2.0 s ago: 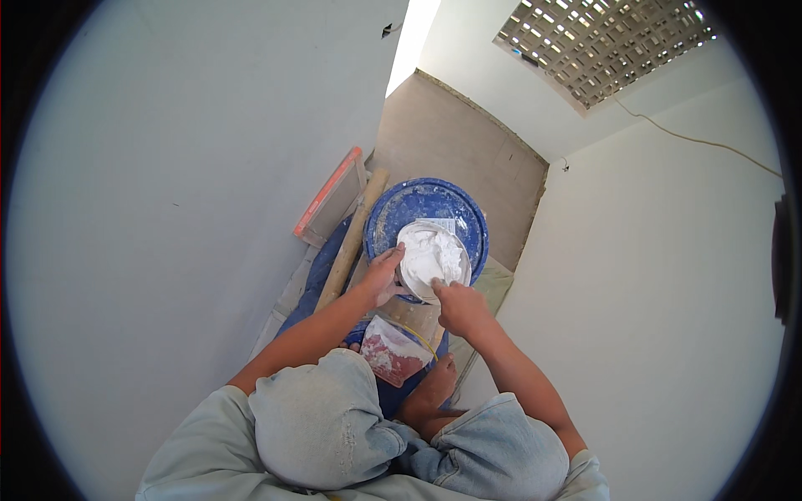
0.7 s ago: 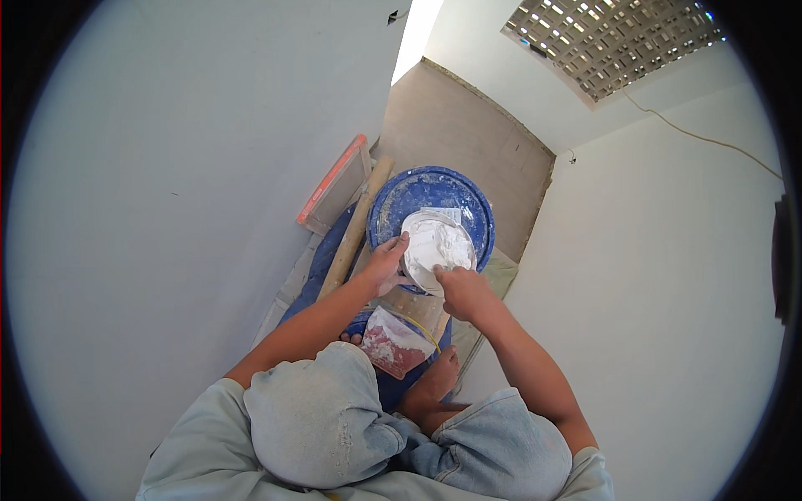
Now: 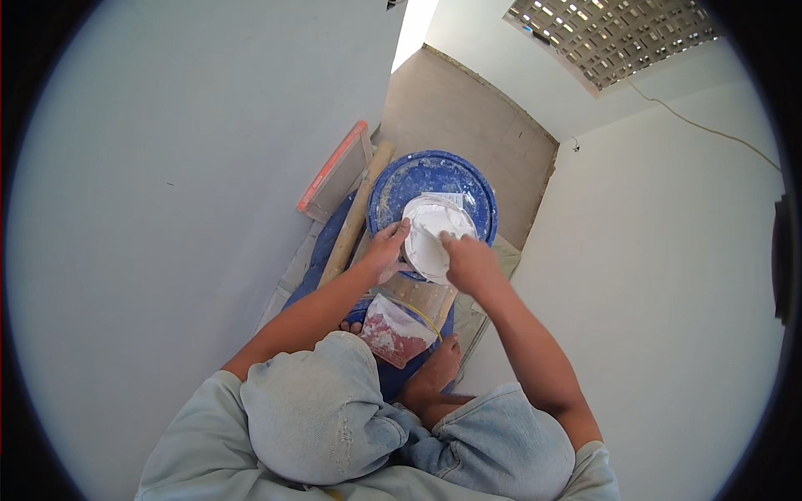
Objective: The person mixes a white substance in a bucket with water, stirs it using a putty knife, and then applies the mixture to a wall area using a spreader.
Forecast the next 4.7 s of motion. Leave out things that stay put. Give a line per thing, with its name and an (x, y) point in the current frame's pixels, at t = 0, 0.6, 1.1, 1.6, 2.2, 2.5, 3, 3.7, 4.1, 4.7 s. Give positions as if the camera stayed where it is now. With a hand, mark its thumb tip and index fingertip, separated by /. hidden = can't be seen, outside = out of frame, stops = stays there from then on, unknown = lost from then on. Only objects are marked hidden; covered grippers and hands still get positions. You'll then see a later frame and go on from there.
green-handled putty knife: (444, 239) (443, 267) (446, 236) (447, 247) (440, 265) (438, 271) (446, 254) (486, 258) (447, 286) (481, 257)
right hand: (458, 268)/(443, 243) (461, 281)/(445, 265) (463, 263)/(450, 249) (457, 271)/(447, 247) (452, 288)/(444, 255) (450, 291)/(446, 261) (457, 277)/(450, 245) (496, 267)/(498, 263) (451, 293)/(455, 303) (496, 265)/(487, 273)

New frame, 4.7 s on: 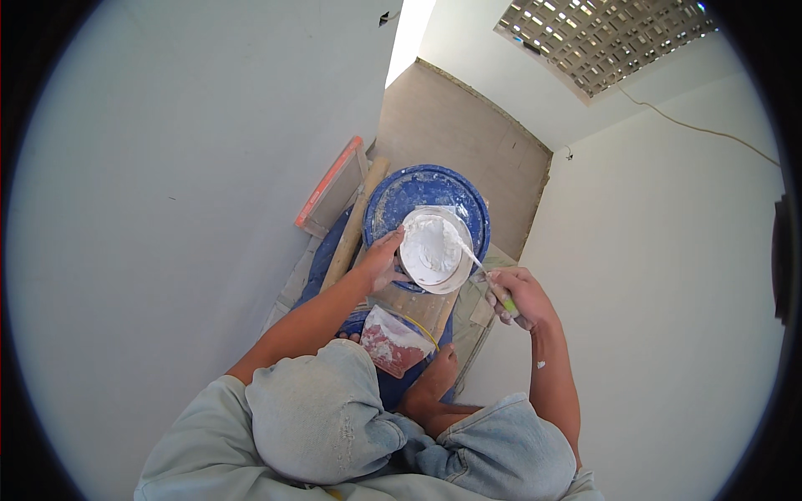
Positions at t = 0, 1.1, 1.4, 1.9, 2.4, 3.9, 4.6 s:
small bucket of white putty: (434, 250) (440, 246) (438, 250) (440, 249) (441, 248) (446, 243) (449, 242)
green-handled putty knife: (481, 267) (451, 251) (457, 266) (454, 242) (444, 260) (459, 267) (456, 272)
right hand: (496, 275)/(487, 283) (467, 274)/(459, 263) (476, 279)/(468, 269) (471, 275)/(460, 260) (466, 279)/(452, 258) (473, 267)/(463, 275) (471, 294)/(460, 266)

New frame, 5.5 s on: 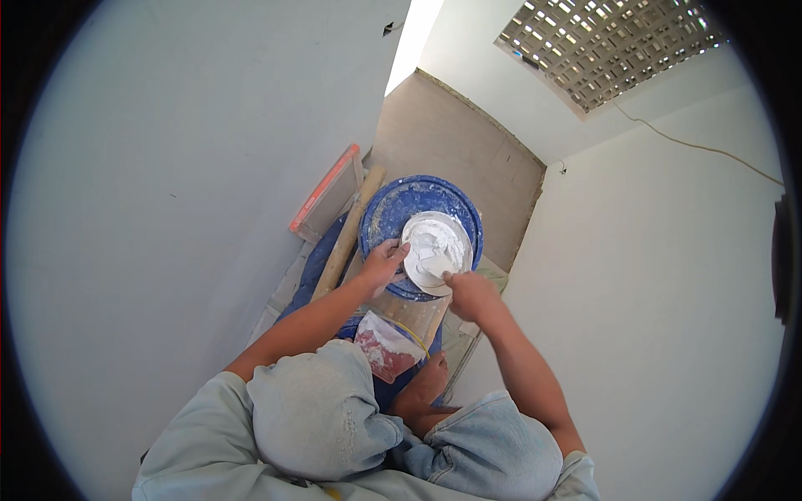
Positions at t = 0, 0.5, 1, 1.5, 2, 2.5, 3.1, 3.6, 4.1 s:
green-handled putty knife: (446, 274) (445, 272) (444, 254) (436, 266) (444, 275) (467, 257) (447, 283) (476, 275) (448, 266)
right hand: (461, 290)/(450, 274) (464, 287)/(456, 278) (460, 278)/(452, 264) (454, 288)/(442, 262) (459, 293)/(445, 272) (485, 273)/(478, 266) (455, 277)/(442, 285) (486, 274)/(472, 287) (455, 293)/(454, 265)

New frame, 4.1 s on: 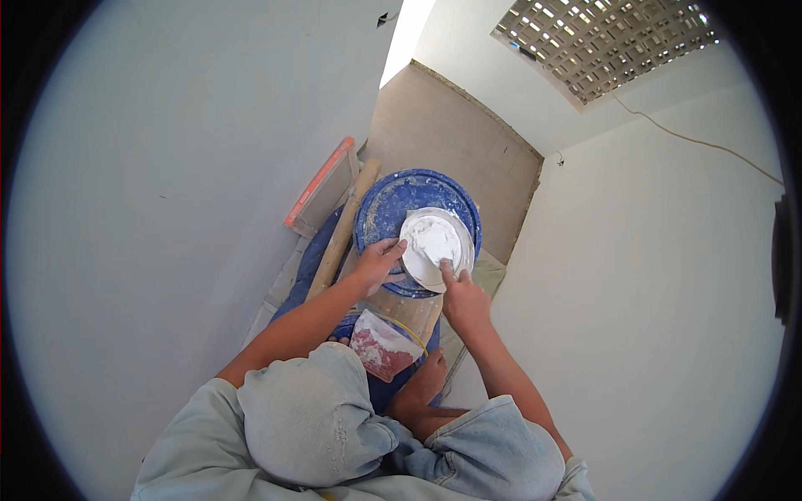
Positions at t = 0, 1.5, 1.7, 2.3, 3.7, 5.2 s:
right hand: (452, 290)/(451, 262) (463, 284)/(446, 273) (458, 275)/(444, 255) (464, 276)/(448, 260) (456, 266)/(441, 274) (471, 281)/(453, 269)

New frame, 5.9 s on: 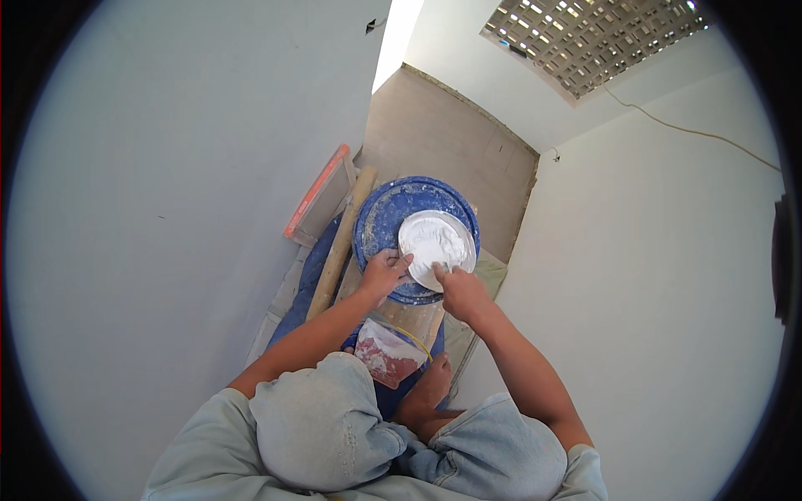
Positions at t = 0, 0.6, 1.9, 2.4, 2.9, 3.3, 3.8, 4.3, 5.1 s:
small bucket of white putty: (436, 250) (435, 241) (421, 220) (409, 217) (405, 219) (421, 222) (419, 221) (420, 221) (409, 220)
green-handled putty knife: (439, 268) (450, 270) (443, 266) (467, 276) (462, 294) (463, 267) (462, 249) (444, 269) (436, 262)
left hand: (414, 254)/(409, 254) (405, 232)/(409, 242) (392, 222)/(394, 229) (384, 222)/(383, 229) (378, 225)/(376, 230) (396, 231)/(390, 221) (394, 227)/(386, 224) (403, 234)/(390, 229) (385, 222)/(379, 223)
right hand: (456, 285)/(443, 261) (464, 301)/(459, 271) (457, 295)/(454, 266) (472, 291)/(464, 289) (470, 303)/(463, 302) (471, 276)/(472, 276) (465, 265)/(462, 260) (453, 271)/(443, 276) (447, 275)/(439, 266)

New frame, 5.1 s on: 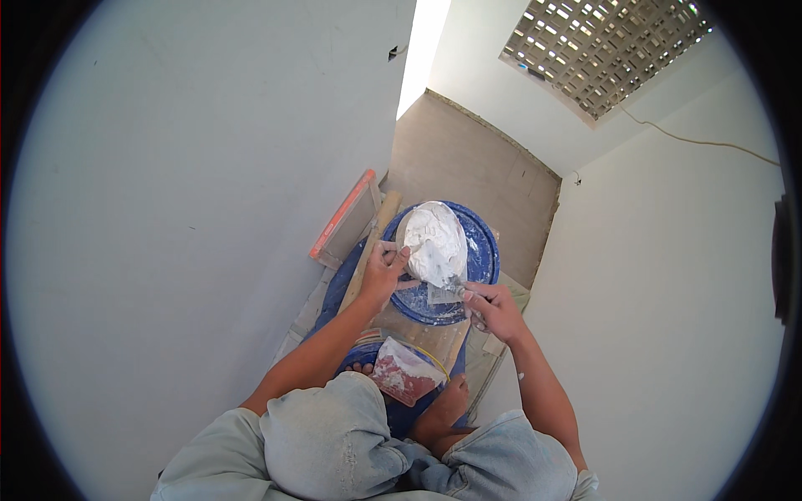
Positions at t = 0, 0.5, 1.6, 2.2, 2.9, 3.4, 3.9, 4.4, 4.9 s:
green-handled putty knife: (456, 283) (476, 271) (434, 279) (454, 275) (460, 260) (457, 264) (427, 190) hidden hidden
left hand: (408, 244)/(403, 246) (380, 246)/(381, 242) (425, 250)/(369, 187) (411, 247)/(364, 194) (397, 277)/(384, 254) (395, 347)/(396, 331) (363, 259)/(369, 255) (330, 242)/(342, 244) (312, 244)/(325, 246)
right hand: (466, 295)/(459, 287) (492, 283)/(481, 275) (452, 286)/(433, 288) (468, 281)/(452, 284) (474, 274)/(456, 276) (470, 272)/(457, 283) (456, 241)/(446, 261) (398, 253)/(382, 242) (409, 254)/(389, 237)

